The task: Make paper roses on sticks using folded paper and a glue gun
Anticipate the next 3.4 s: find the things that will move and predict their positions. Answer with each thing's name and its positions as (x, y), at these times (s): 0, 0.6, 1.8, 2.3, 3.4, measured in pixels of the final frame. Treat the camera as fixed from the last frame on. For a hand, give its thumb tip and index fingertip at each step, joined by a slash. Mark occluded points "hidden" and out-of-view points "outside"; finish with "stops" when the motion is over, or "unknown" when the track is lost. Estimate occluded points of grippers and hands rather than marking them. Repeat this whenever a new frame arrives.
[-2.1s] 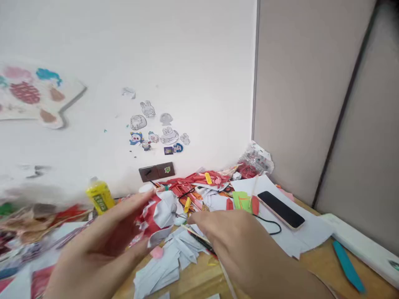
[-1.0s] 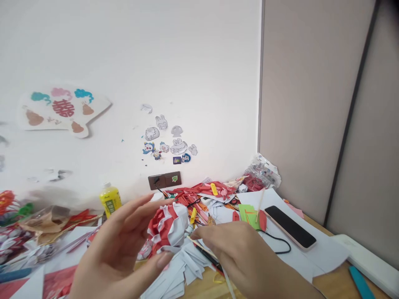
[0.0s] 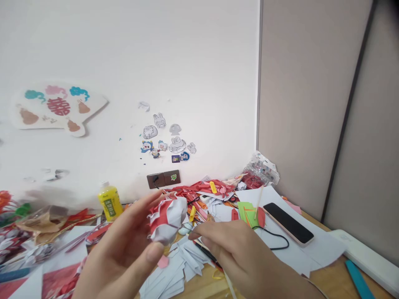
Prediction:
red and white paper rose on a wire stem: (167, 218) (171, 212) (170, 204) (168, 204) (165, 207)
right hand: (208, 239)/(198, 260) (210, 237)/(196, 250) (199, 240)/(210, 256) (196, 243)/(206, 259) (193, 246)/(197, 262)

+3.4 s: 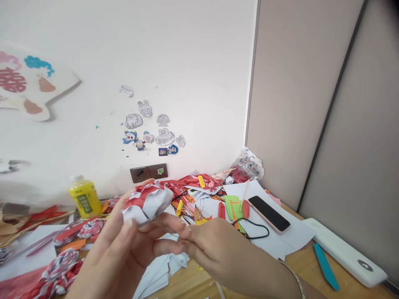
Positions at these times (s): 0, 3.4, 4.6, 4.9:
red and white paper rose on a wire stem: (147, 203) (150, 250) (170, 247) (176, 246)
right hand: (178, 243)/(182, 259) (197, 276)/(191, 290) (266, 193)/(266, 192) (205, 244)/(202, 249)

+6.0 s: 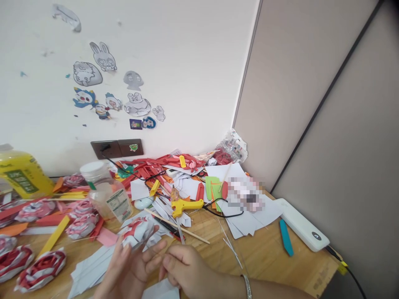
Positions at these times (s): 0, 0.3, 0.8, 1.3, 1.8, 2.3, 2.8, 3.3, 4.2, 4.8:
red and white paper rose on a wire stem: (137, 230) (138, 231) (141, 232) (141, 233) (142, 233) (136, 231) (143, 233) (145, 235) (140, 233) (140, 234)
left hand: (133, 241)/(141, 237) (134, 241)/(141, 223) (141, 239)/(139, 221) (142, 239)/(140, 220) (144, 240)/(142, 222) (138, 238)/(136, 225) (147, 241)/(143, 220) (148, 242)/(144, 222) (144, 241)/(138, 226) (144, 240)/(138, 219)
right hand: (163, 254)/(160, 280) (163, 254)/(161, 278) (163, 255)/(161, 280) (162, 257)/(161, 282) (162, 255)/(160, 280) (205, 198)/(203, 198) (248, 185)/(250, 185) (227, 180)/(223, 184) (161, 268)/(164, 284) (162, 273)/(157, 285)

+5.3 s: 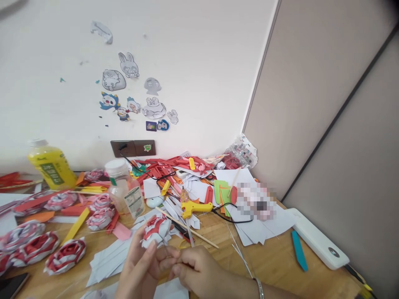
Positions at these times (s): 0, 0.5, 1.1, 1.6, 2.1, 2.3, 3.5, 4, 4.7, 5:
red and white paper rose on a wire stem: (156, 231) (155, 230) (160, 228) (166, 231) (169, 234) (168, 234) (160, 238) stops
left hand: (159, 236)/(154, 219) (155, 234)/(154, 218) (162, 230)/(160, 216) (169, 234)/(165, 220) (172, 236)/(169, 222) (171, 237)/(168, 223) (155, 240)/(160, 226) stops
right hand: (175, 272)/(168, 284) (178, 261)/(178, 274) (195, 242)/(187, 246) (198, 238)/(191, 244) (190, 242)/(190, 250) (188, 243)/(190, 250) (184, 245)/(182, 255) (185, 246)/(181, 257) stops

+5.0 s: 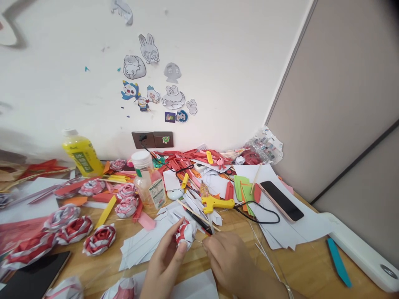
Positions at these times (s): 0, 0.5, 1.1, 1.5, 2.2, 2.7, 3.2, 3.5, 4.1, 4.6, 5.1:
red and white paper rose on a wire stem: (185, 233) (184, 232) (184, 235) (185, 234) (185, 233) (185, 234) (184, 236) (184, 239) (183, 246) (190, 254) (192, 253)
left hand: (184, 235)/(183, 221) (185, 234)/(180, 217) (184, 236)/(181, 219) (184, 237)/(181, 220) (184, 237)/(182, 219) (184, 237)/(183, 220) (181, 238)/(185, 220) (181, 245)/(191, 227) (184, 243)/(194, 236) (195, 245)/(201, 249) (196, 243)/(203, 250)
right hand: (211, 244)/(206, 255) (212, 245)/(206, 255) (210, 248)/(205, 259) (209, 247)/(204, 256) (210, 246)/(205, 256) (208, 247)/(204, 256) (207, 250)/(203, 256) (201, 258)/(196, 261) (208, 250)/(195, 239) (202, 250)/(203, 253) (202, 244)/(205, 252)

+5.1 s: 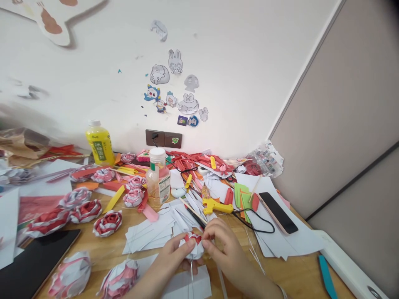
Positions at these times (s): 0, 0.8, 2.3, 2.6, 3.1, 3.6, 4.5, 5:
red and white paper rose on a wire stem: (193, 246) (190, 240) (181, 226) (177, 224) (180, 211) (171, 205) (174, 202) (163, 219)
pale pink and white paper rose: (71, 275) (71, 275) (71, 275) (71, 275) (71, 275) (71, 275) (71, 275) (173, 185)
pink and white paper rose: (120, 280) (120, 280) (120, 280) (120, 280) (120, 280) (120, 280) (120, 280) (194, 193)
left hand: (198, 236)/(202, 246) (194, 232)/(199, 238) unknown
right hand: (203, 238)/(204, 246) (203, 246)/(197, 235) (194, 251)/(188, 261) (195, 249)/(188, 251) (204, 243)/(195, 246) (188, 260)/(180, 257) unknown

